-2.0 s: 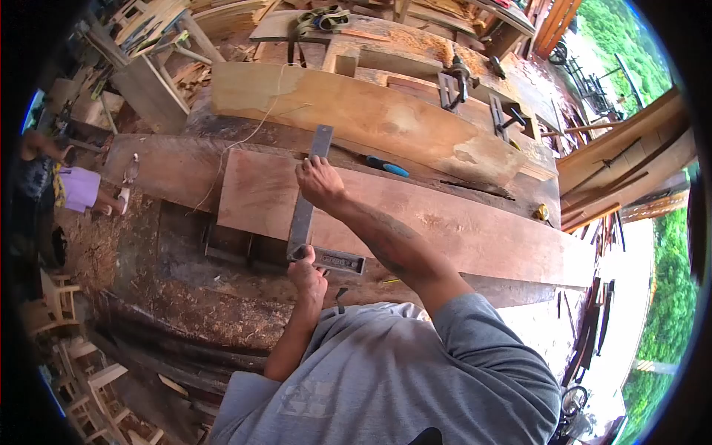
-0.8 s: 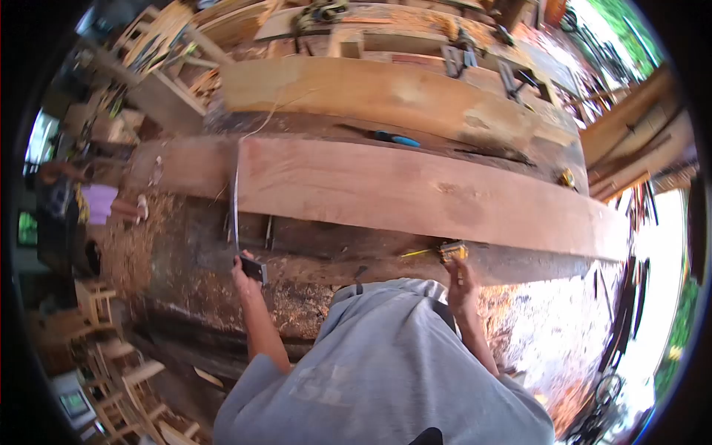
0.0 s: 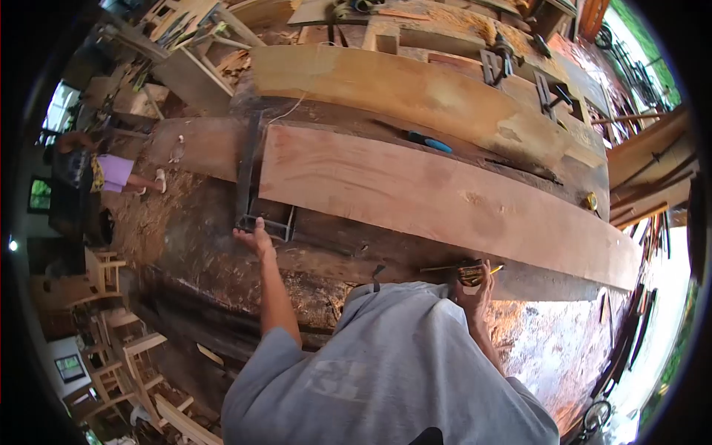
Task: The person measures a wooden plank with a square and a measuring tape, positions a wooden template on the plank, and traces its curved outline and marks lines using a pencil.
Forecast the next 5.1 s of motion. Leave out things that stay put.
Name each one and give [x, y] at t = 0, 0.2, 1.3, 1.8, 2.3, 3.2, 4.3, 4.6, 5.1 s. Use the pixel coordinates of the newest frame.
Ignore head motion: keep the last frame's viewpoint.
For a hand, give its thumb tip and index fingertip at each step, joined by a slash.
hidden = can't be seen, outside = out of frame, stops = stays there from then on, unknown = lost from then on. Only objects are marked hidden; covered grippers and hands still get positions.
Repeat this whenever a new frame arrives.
black and yellow tape measure: [471, 275] [478, 281] [423, 249] [392, 249] [484, 153] stops
yellow tape measure: [590, 201] [590, 201] [590, 201] [590, 201] [590, 201] [585, 199] [429, 279] [393, 277] [376, 250]
yellow pencil: [495, 269] [501, 281] hidden hidden [504, 144] hidden [448, 241] [427, 217] [394, 150]
left hand: [258, 218]/[235, 228] [259, 219]/[233, 229] [427, 265]/[416, 233] [398, 259]/[371, 235] [409, 252]/[406, 234] [385, 259]/[383, 255] [443, 286]/[415, 245] [404, 272]/[378, 252] [378, 241]/[363, 236]
right hand: [459, 281]/[486, 264] [465, 287]/[494, 274] [429, 260]/[428, 247] [422, 256]/[430, 236] [483, 155]/[500, 149] [571, 197]/[580, 191] [443, 269]/[445, 257] [424, 237]/[426, 239] [387, 175]/[387, 173]

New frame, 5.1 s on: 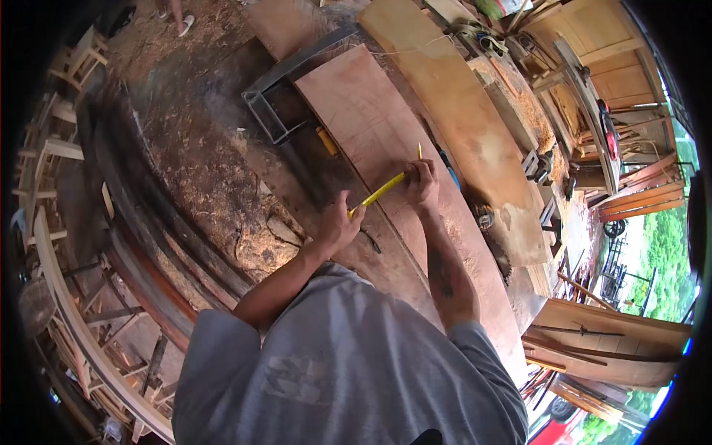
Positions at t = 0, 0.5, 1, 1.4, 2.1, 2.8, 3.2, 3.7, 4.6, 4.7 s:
yellow tape measure: [352, 214] [360, 201] [362, 197] [363, 196] [360, 196] [360, 195] [363, 197] [360, 212] [355, 239] [355, 239]
yellow pencil: [419, 154] [422, 152] [419, 153] [451, 155] [432, 180] [431, 180] [456, 183] [545, 179] [486, 279] [486, 270]
light plywood template: [467, 117] [467, 117] [467, 117] [467, 117] [467, 117] [467, 117] [467, 117] [465, 110] [381, 209] [378, 200]
left hand: [359, 208]/[348, 194] [367, 199]/[358, 197] [371, 194]/[366, 195] [371, 193]/[367, 193] [371, 194]/[365, 193] [371, 194]/[365, 194] [375, 198]/[367, 193] [386, 250]/[388, 219] [340, 160]/[326, 153] [338, 159]/[322, 156]
right hand: [410, 165]/[410, 164] [413, 166]/[414, 164] [411, 169]/[411, 164] [449, 173]/[458, 153] [426, 178]/[424, 177] [424, 179]/[421, 175] [446, 176]/[440, 174] [526, 187]/[529, 183] [475, 287]/[478, 284] [467, 281]/[475, 277]

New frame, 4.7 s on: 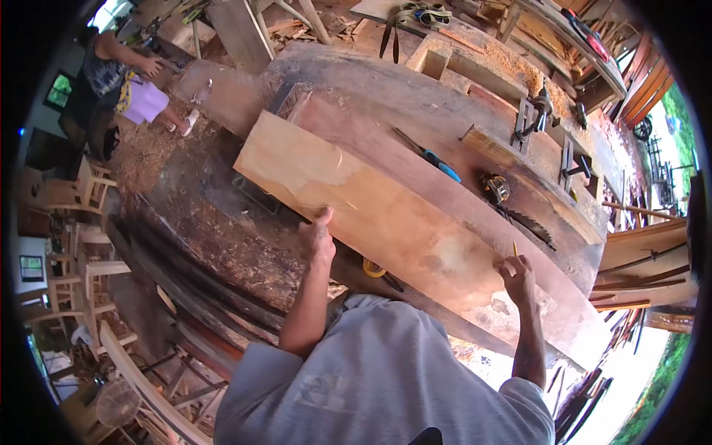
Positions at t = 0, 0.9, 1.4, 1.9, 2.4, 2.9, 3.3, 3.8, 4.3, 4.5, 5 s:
yellow pencil: [515, 250] [474, 238] [480, 233] [482, 228] stops
light plywood template: [389, 222] [386, 231] [386, 238] stops
right hand: [499, 269]/[506, 261] [448, 265]/[469, 235] [453, 262]/[474, 234] [462, 252]/[472, 238] [467, 243]/[473, 237] [468, 242]/[475, 237] [468, 242]/[474, 238] [467, 244]/[473, 238] stops

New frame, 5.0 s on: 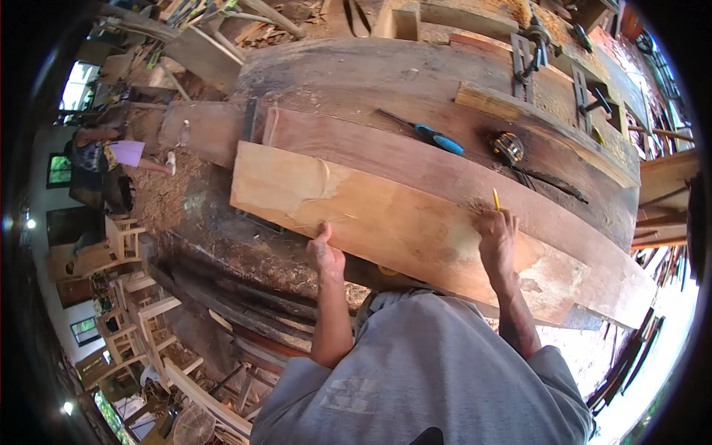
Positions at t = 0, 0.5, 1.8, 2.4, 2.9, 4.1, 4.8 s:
yellow pencil: [496, 201] [500, 199] hidden hidden hidden [337, 163] [512, 275]
light plywood template: [400, 226] [397, 223] [343, 216] [379, 219] [391, 218] [385, 219] [445, 245]
left hand: [326, 223]/[318, 216] [403, 210]/[369, 183] [405, 209]/[369, 183] [406, 209]/[371, 184] [407, 209]/[370, 183] [405, 207]/[372, 182] [306, 220]/[293, 215]
right hand: [480, 227]/[486, 214] [481, 226]/[490, 211] [266, 139]/[267, 139] [373, 175]/[374, 170] [405, 171]/[407, 166] [346, 160]/[345, 162] [507, 289]/[505, 295]

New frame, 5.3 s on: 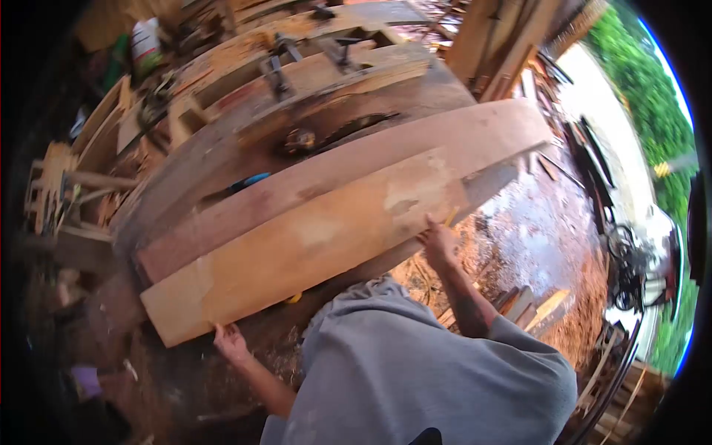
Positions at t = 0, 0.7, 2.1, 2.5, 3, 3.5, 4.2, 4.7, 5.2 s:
yellow pencil: [448, 219] [481, 212] [506, 146] [504, 143] [504, 143] [505, 143] [504, 143] [502, 137] [500, 134]
light plywood template: [311, 243] [325, 283] [407, 236] [406, 231] [372, 252] [371, 250] [397, 232] [402, 230] [367, 257]
left hand: [214, 323]/[214, 318] [271, 354]/[262, 347] [276, 332]/[273, 326] [272, 329]/[270, 322] [280, 325]/[277, 317] [281, 319]/[275, 310] [278, 324]/[276, 315] [269, 317]/[255, 335] [433, 232]/[413, 201]
right hand: [430, 213]/[425, 220] [463, 213]/[462, 222] [493, 152]/[496, 154] [491, 151]/[496, 152] [491, 152]/[491, 152] [491, 150]/[493, 152] [492, 150]/[493, 150] [487, 151]/[497, 150] [495, 165]/[489, 161]

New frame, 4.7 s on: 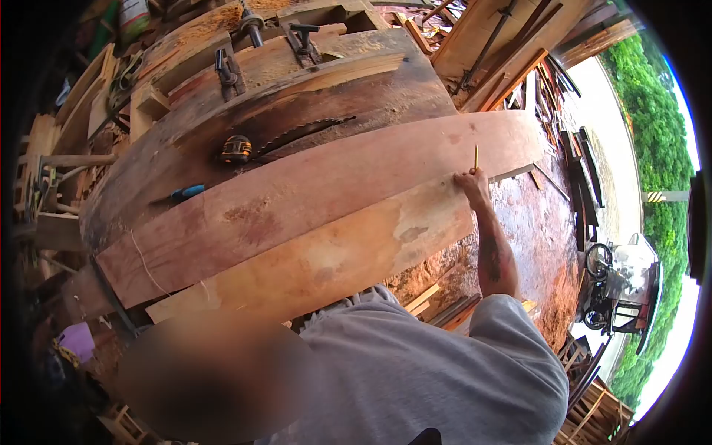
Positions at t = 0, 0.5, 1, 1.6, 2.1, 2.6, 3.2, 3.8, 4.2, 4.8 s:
yellow pencil: [476, 159] [475, 154] [474, 149] [471, 142] [210, 269] [276, 240] [361, 206] hidden hidden hidden
light plywood template: [328, 263] [306, 269] [287, 272] [291, 269] [279, 277] [269, 286] [288, 282] [308, 272] stops
left hand: [204, 328]/[194, 341] [364, 266]/[346, 231] [357, 255]/[345, 227] [359, 249]/[350, 230] [372, 246]/[366, 226] [372, 257]/[373, 237] [361, 258]/[356, 236] [361, 253]/[353, 233] stops
right hand: [454, 173]/[466, 173] [466, 181]/[460, 176] [463, 165]/[470, 168] [466, 171]/[472, 168] [223, 266]/[226, 264] [208, 271]/[213, 272] [367, 202]/[365, 203] [469, 159]/[473, 163] [456, 168]/[461, 172] [456, 169]/[457, 170]

